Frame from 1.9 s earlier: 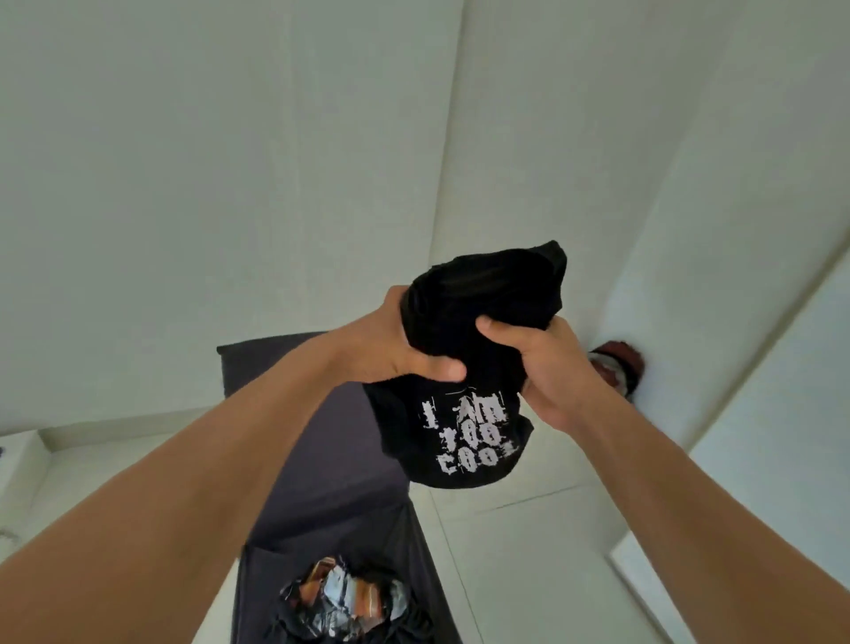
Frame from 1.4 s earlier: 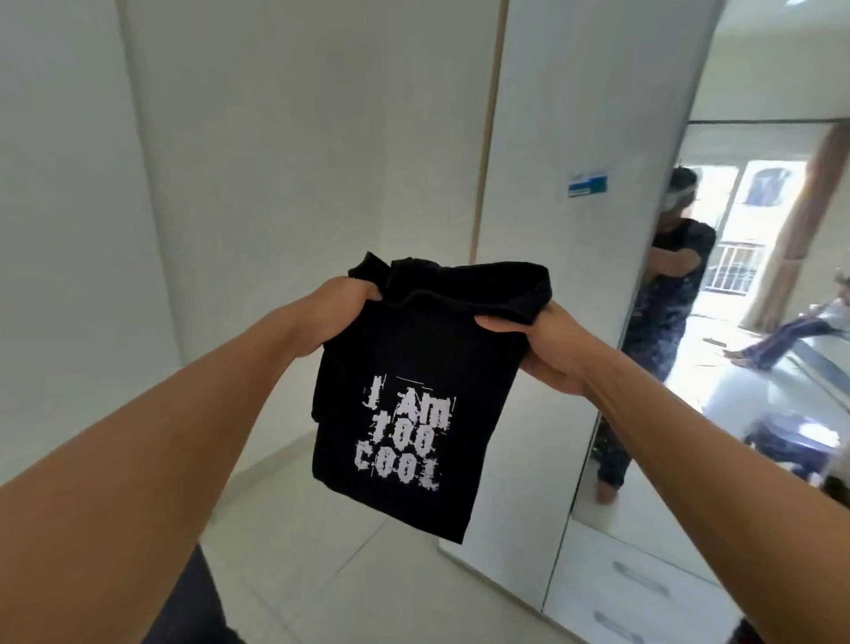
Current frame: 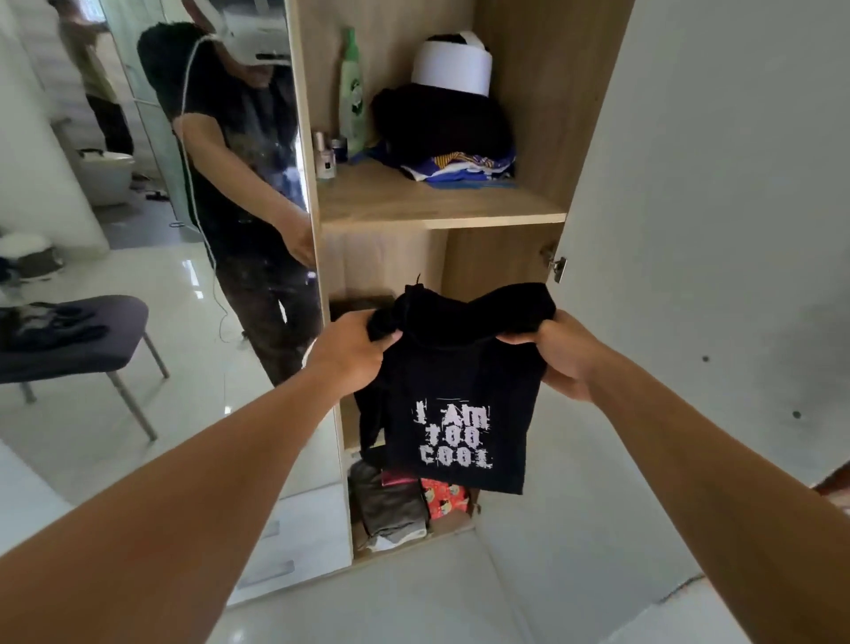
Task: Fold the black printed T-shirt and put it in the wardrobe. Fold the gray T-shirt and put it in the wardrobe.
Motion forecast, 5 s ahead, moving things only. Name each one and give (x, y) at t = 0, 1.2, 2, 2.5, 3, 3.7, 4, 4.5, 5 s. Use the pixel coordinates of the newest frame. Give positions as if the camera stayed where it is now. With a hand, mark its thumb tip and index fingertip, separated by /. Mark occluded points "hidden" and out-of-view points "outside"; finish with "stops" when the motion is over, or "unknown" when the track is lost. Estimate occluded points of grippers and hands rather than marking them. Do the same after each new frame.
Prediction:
black printed T-shirt: (456, 388) (425, 362) (434, 370) (425, 378) (423, 379) (411, 399) (411, 399) hidden hidden
left hand: (402, 325)/(401, 323) (417, 312)/(398, 305) (420, 377)/(401, 366) (406, 391)/(381, 373) (400, 389)/(371, 376) (344, 402)/(337, 402) (19, 570)/outside unknown
right hand: (498, 339)/(489, 315) (440, 355)/(437, 351) (445, 376)/(449, 351) (430, 389)/(443, 375) (433, 382)/(437, 361) (401, 377)/(401, 352) (171, 451)/(170, 396) unknown

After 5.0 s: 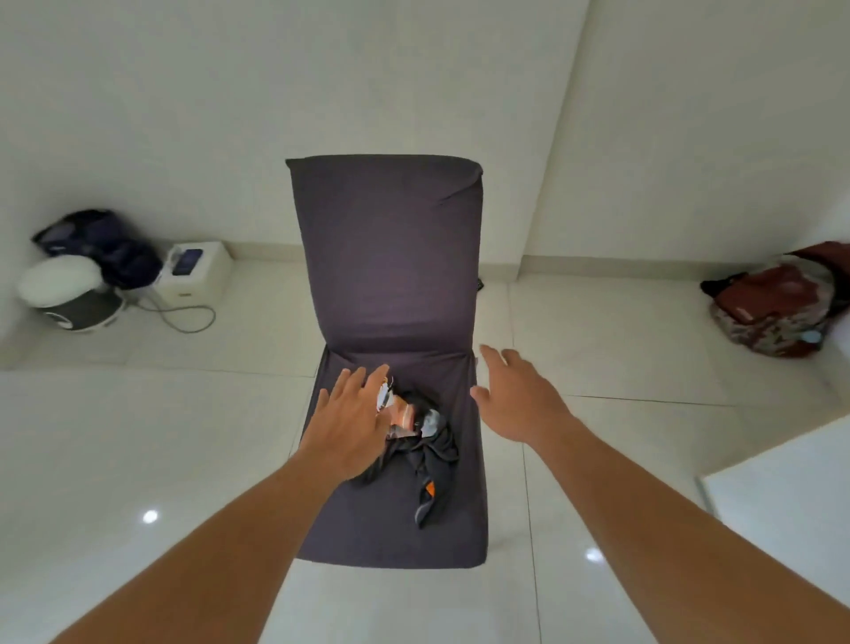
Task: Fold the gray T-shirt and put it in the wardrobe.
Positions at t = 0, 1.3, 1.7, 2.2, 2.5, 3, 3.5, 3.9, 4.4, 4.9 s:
gray T-shirt with orange graphic: (414, 438) (386, 390) (350, 371) (302, 335) (241, 277) outside hidden hidden hidden outside
left hand: (386, 405)/(380, 365) (396, 399)/(385, 394) (346, 327)/(360, 327) (270, 299)/(279, 270) (179, 198)/(157, 177) outside outside outside outside outside
right hand: (476, 382)/(485, 342) (412, 356)/(406, 359) (381, 336)/(369, 318) (414, 231)/(413, 246) (434, 79)/(451, 146) outside/(459, 133) (458, 282)/(480, 288) (600, 319)/(681, 427) (652, 502)/(655, 486) (612, 513)/(601, 523)

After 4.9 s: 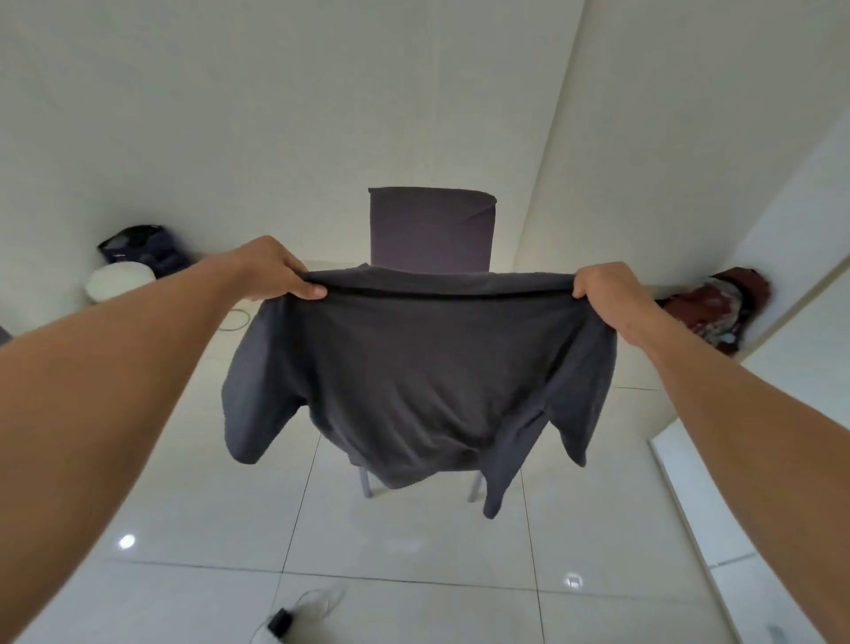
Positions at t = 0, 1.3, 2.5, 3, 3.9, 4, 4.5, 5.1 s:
gray T-shirt with orange graphic: (425, 372) (426, 401) (422, 386) (412, 385) (404, 376) (403, 379) (401, 379) (390, 373)
left hand: (323, 297)/(310, 298) (395, 361)/(393, 359) (400, 363)/(422, 360) (381, 363)/(398, 361) (366, 356)/(361, 349) (365, 358)/(364, 349) (364, 350)/(367, 348) (362, 334)/(367, 343)
right hand: (575, 293)/(572, 298) (447, 365)/(455, 357) (448, 401)/(471, 399) (398, 418)/(407, 425) (350, 446)/(373, 441) (345, 450)/(368, 446) (342, 462)/(346, 462) (333, 462)/(335, 463)

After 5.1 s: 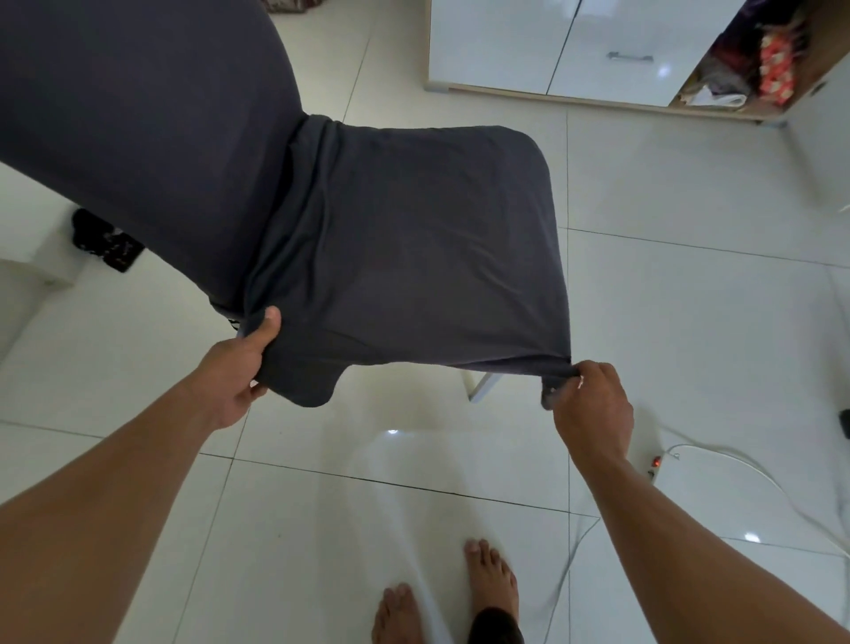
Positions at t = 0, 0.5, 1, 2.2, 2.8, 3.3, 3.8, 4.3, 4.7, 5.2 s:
gray T-shirt with orange graphic: (412, 252) (410, 255) (408, 221) (429, 197) (447, 192) (438, 212) (433, 209) (428, 207) (435, 175) (430, 171)
left hand: (283, 308)/(282, 325) (292, 351)/(300, 349) (257, 244)/(252, 260) (370, 204)/(359, 178) (364, 134)/(363, 133) (341, 120)/(317, 116) (334, 92)/(327, 100) (322, 90)/(310, 83) (315, 59)/(319, 57) (308, 31)/(317, 42)
right hand: (579, 381)/(570, 382) (575, 364)/(564, 361) (597, 321)/(576, 327) (547, 225)/(563, 198) (540, 152)/(544, 144) (526, 139)/(518, 144) (530, 138)/(517, 126) (518, 125)/(516, 131) (546, 100)/(557, 102) (568, 158)/(567, 154)

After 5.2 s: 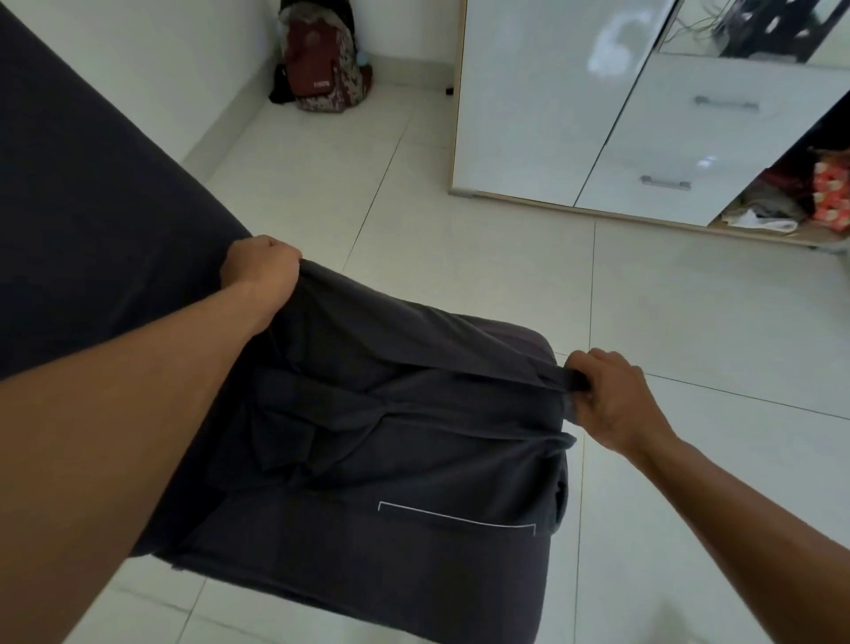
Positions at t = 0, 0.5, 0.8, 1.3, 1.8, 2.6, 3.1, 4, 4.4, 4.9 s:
gray T-shirt with orange graphic: (405, 405) (407, 403) (411, 389) (405, 398) (400, 412) (405, 409) (405, 415) (400, 428) stops
left hand: (285, 253)/(297, 255) (336, 253)/(307, 257) (312, 230)/(335, 216) (300, 240)/(318, 233) (297, 312)/(294, 310) (276, 380)/(272, 367) (276, 378)/(263, 371) (346, 453)/(322, 402) (367, 490)/(308, 462) (414, 493)/(389, 500)
right hand: (572, 390)/(570, 391) (535, 335)/(541, 345) (555, 315)/(540, 303) (559, 350)/(577, 351) (544, 454)/(548, 447) (555, 488)/(572, 501) (554, 495)/(566, 492) (470, 418)/(471, 390) (457, 423)/(413, 391) (465, 410)/(413, 389)

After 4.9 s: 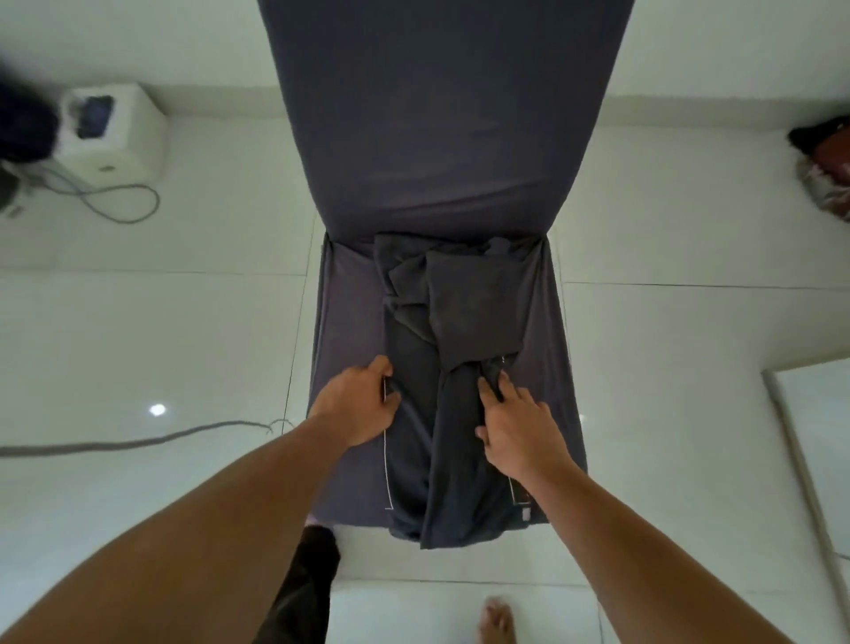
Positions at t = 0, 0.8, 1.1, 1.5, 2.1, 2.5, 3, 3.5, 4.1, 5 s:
gray T-shirt with orange graphic: (449, 378) (449, 396) (442, 404) (445, 387) (442, 388) (442, 401) (444, 485) (452, 451) (446, 362) (446, 362)
left hand: (395, 393)/(387, 375) (378, 535)/(384, 518) (357, 534)/(362, 517) (405, 552)/(390, 544) (387, 561)/(369, 540) (393, 576)/(392, 566) outside (355, 553)/(364, 550) (392, 280)/(405, 256) (402, 279)/(383, 263)
right hand: (475, 424)/(481, 372) (464, 526)/(477, 538) (478, 533)/(494, 554) (460, 540)/(482, 523) (477, 543)/(497, 546) (467, 565)/(471, 560) outside (538, 566)/(526, 551) (496, 304)/(488, 288) (474, 275)/(488, 276)

